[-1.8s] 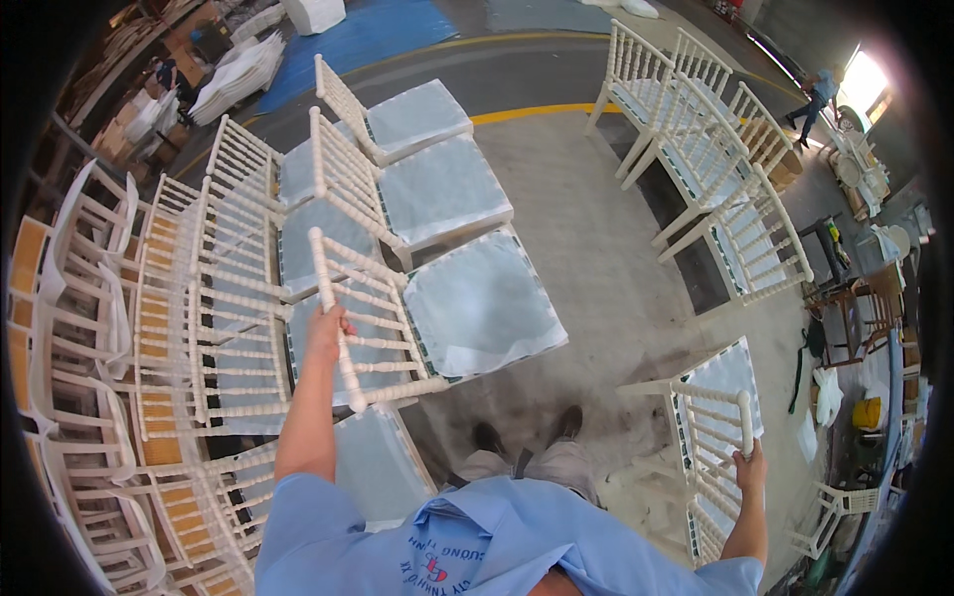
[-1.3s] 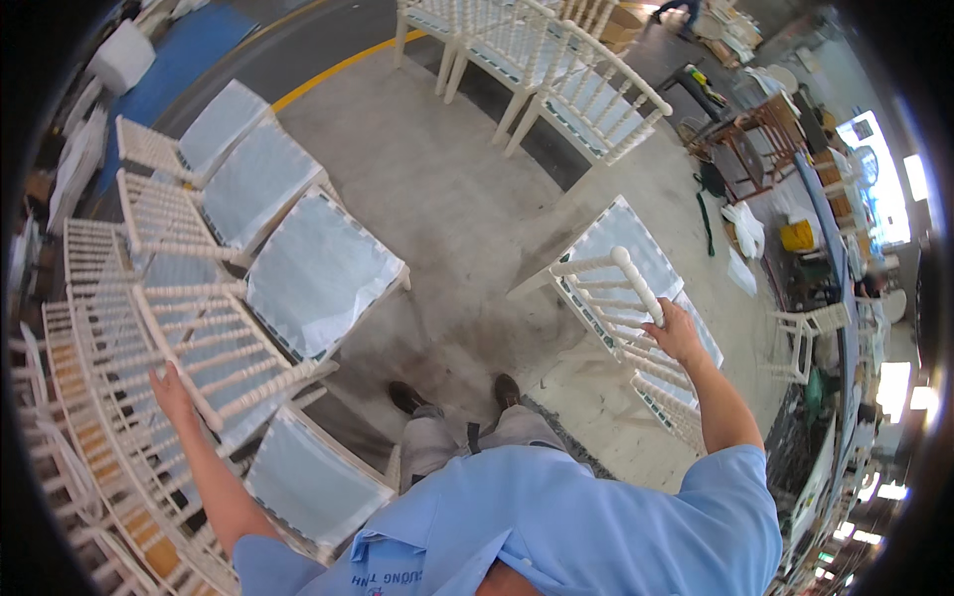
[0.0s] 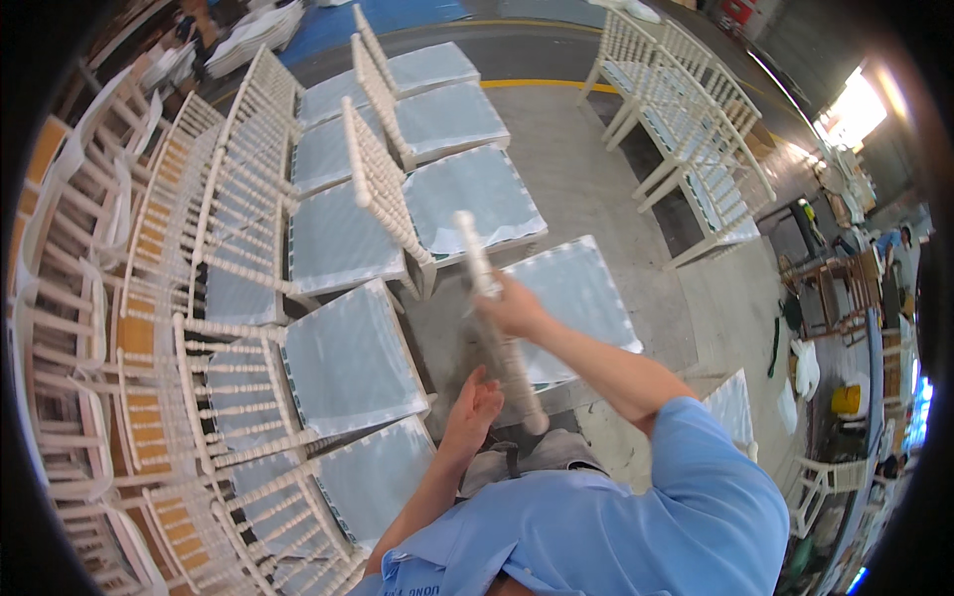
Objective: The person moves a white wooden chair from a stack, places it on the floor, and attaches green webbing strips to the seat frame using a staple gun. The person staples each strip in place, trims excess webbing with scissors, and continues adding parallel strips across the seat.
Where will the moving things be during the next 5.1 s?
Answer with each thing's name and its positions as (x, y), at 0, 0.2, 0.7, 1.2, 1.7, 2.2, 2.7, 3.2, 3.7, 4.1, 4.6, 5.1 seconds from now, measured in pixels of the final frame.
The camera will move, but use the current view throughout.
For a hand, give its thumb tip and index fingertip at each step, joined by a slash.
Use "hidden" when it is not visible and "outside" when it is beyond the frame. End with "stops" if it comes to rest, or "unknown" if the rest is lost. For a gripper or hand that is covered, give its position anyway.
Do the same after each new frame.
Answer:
white chair with blue seat: (549, 313) (509, 310) (491, 331) (484, 330) (484, 330) (484, 330) (484, 330) (484, 330) (484, 330) hidden hidden hidden
white chair with blue seat: (726, 417) (726, 417) (726, 417) (718, 454) (695, 458) (577, 508) (529, 501) (601, 496) hidden hidden hidden hidden
white chair with blue seat: (626, 66) (626, 66) (626, 66) (626, 66) (626, 66) (626, 66) (626, 66) (626, 66) (626, 66) (626, 66) (626, 66) (647, 64)
left hand: (494, 393)/(484, 371) (456, 380)/(442, 366) (386, 370)/(360, 361) (451, 527)/(438, 517) (565, 561)/(559, 549) (567, 581)/(554, 567) outside/(429, 589) (623, 473)/(608, 461) (609, 292)/(592, 288) (633, 95)/(624, 94) (625, 29)/(619, 33) (650, 44)/(636, 46)
right hand: (473, 300)/(492, 272) (403, 319)/(413, 287) (717, 451)/(730, 437) (736, 500)/(742, 490) (746, 477)/(753, 468) (509, 554)/(524, 515) (555, 550)/(541, 533) (735, 435)/(730, 428) (729, 280)/(721, 276) (738, 190)/(733, 192) (694, 86)/(698, 85) (686, 89)/(691, 92)

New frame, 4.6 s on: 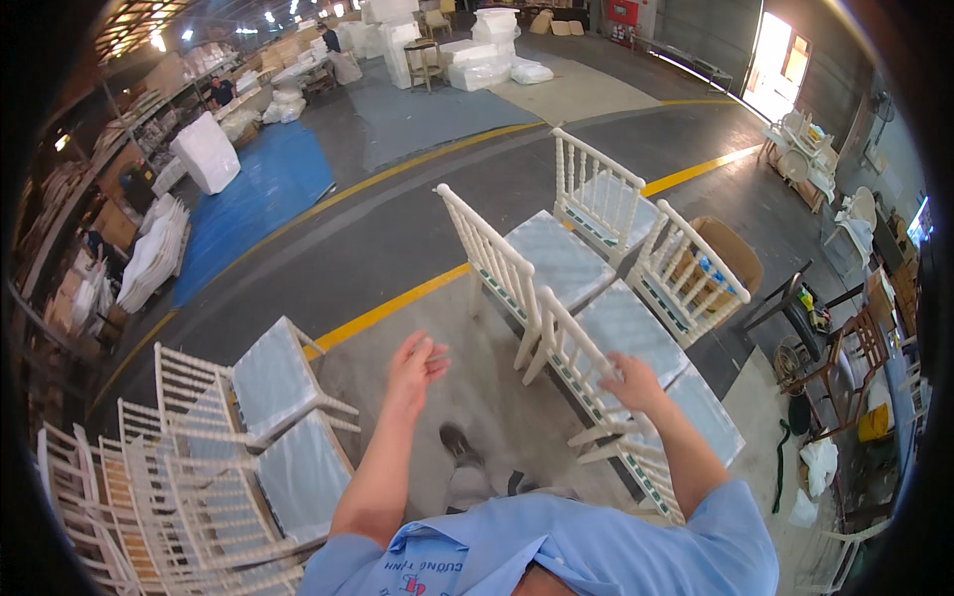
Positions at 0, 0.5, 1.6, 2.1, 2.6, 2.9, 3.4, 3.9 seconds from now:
white chair with blue seat: (534, 261) (515, 245) (339, 317) (331, 338) stops
white chair with blue seat: (611, 340) (603, 349) (585, 345) (552, 362) (499, 382) (477, 399) (417, 431) (392, 442)
left hand: (428, 340)/(427, 331) (511, 239)/(491, 245) (262, 320)/(259, 312) (245, 332)/(243, 328) (393, 383)/(395, 385) (382, 411)/(378, 400) (302, 440)/(297, 424) (263, 451)/(262, 444)
right hand: (602, 383)/(611, 357) (588, 380)/(600, 369) (576, 368)/(584, 360) (512, 379)/(527, 370) (407, 410)/(420, 396) (365, 449)/(381, 423) (471, 512)/(486, 494) (656, 538)/(683, 520)

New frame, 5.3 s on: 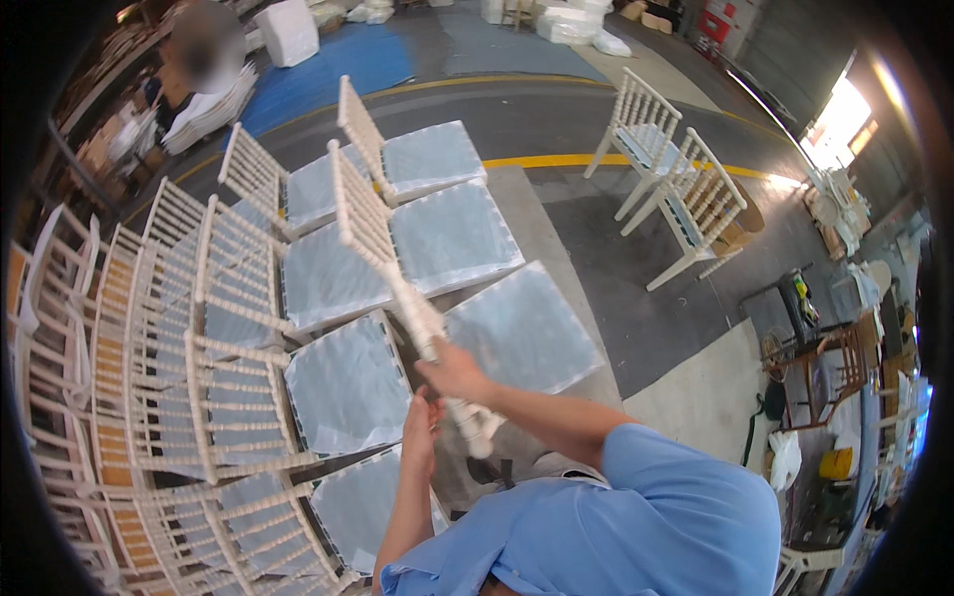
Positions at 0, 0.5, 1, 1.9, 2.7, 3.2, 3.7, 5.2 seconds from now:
white chair with blue seat: (499, 340) (464, 361) (485, 358) stops
white chair with blue seat: (644, 137) (644, 137) (644, 137) (644, 137) (630, 123) (550, 133) (529, 143) (523, 145)
cardboard box of blue packets: (727, 219) (727, 219) (727, 219) (727, 219) (727, 219) (727, 219) (727, 219) (714, 204)
left hand: (419, 403)/(426, 396) (382, 401)/(367, 403) (548, 243)/(529, 245) (661, 92)/(644, 103) (630, 84)/(615, 81) (544, 75)/(526, 74) (484, 86)/(477, 90) (679, 146)/(659, 140)
right hand: (417, 365)/(431, 344) (529, 350)/(521, 345) (713, 292)/(705, 303) (694, 127)/(692, 137) (635, 125)/(634, 126) (535, 144)/(534, 147) (545, 141)/(539, 151) (709, 226)/(706, 230)

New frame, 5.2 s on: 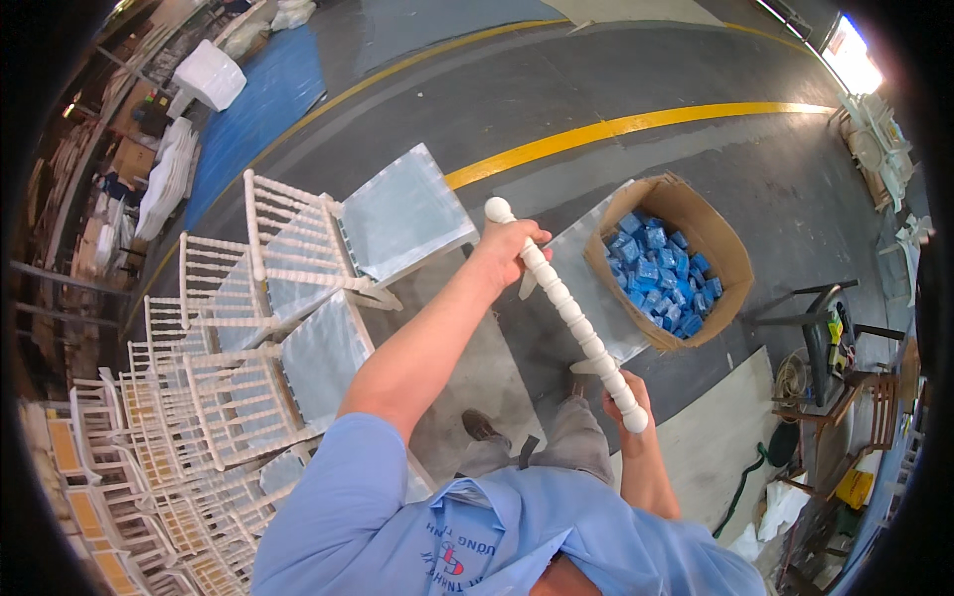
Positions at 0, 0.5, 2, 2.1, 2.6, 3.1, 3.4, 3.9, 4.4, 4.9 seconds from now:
white chair with blue seat: (599, 286) (452, 326) hidden hidden hidden hidden hidden hidden hidden (434, 367)
cardboard box of blue packets: (668, 264) (519, 304) hidden hidden hidden hidden hidden hidden hidden (500, 393)
left hand: (540, 232)/(512, 211) (360, 281)/(351, 258) (600, 585)/(604, 576) (637, 569)/(639, 560) outside outside outside outside outside outside
right hand: (611, 372)/(606, 378) (461, 398)/(458, 405) (401, 426)/(389, 416) (409, 493)/(403, 483) outside outside outside outside unknown

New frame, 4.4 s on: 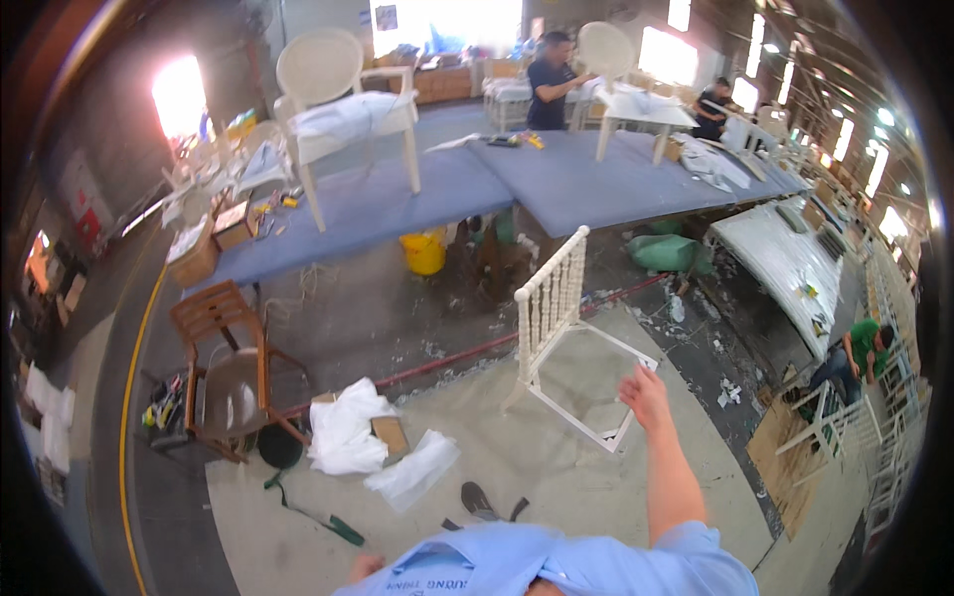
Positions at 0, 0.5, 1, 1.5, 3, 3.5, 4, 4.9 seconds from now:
white seatless chair frame: (578, 365) (546, 339) (539, 369) (525, 422) (240, 571) (253, 556) (262, 576) (247, 595)
left hand: (386, 536)/(388, 535) (400, 533)/(394, 538) outside outside outside outside outside outside
right hand: (636, 368)/(634, 362) (532, 273)/(531, 288) (508, 295)/(509, 308) (551, 305)/(556, 326) outside (340, 467)/(347, 456) (343, 414)/(348, 412) (194, 461)/(196, 464)

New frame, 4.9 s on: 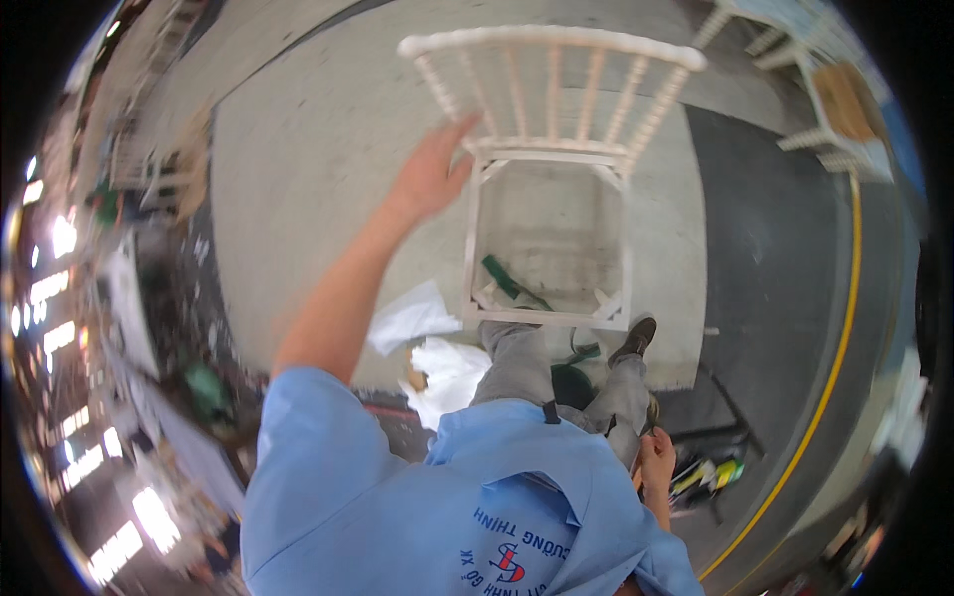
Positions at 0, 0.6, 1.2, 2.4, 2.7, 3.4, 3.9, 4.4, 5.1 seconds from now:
white seatless chair frame: (549, 201) (534, 227) (508, 249) (529, 225) (533, 225) (536, 224) (542, 228) (542, 228) (537, 223)
pile of white foam wrap: (444, 380) (444, 380) (447, 380) (441, 401) (441, 401) (441, 401) (458, 393) (439, 393) (439, 393)
white foam sheet: (411, 317) (411, 317) (411, 317) (411, 317) (405, 321) (428, 369) (433, 374) (420, 372) (420, 372)
left hand: (470, 159)/(474, 113) (493, 428)/(484, 431) (464, 363)/(444, 356) (425, 333)/(423, 338) (414, 322)/(417, 327) (439, 390)/(434, 379) (443, 369)/(441, 364) (431, 353)/(423, 344) (547, 330)/(535, 318)
right hand: (643, 435)/(653, 426) (622, 299)/(641, 270) (634, 285)/(651, 269) (632, 269)/(650, 250) (637, 273)/(655, 258) (626, 281)/(642, 259) (628, 368)/(635, 339) (606, 356)/(610, 347) (540, 346)/(539, 346)

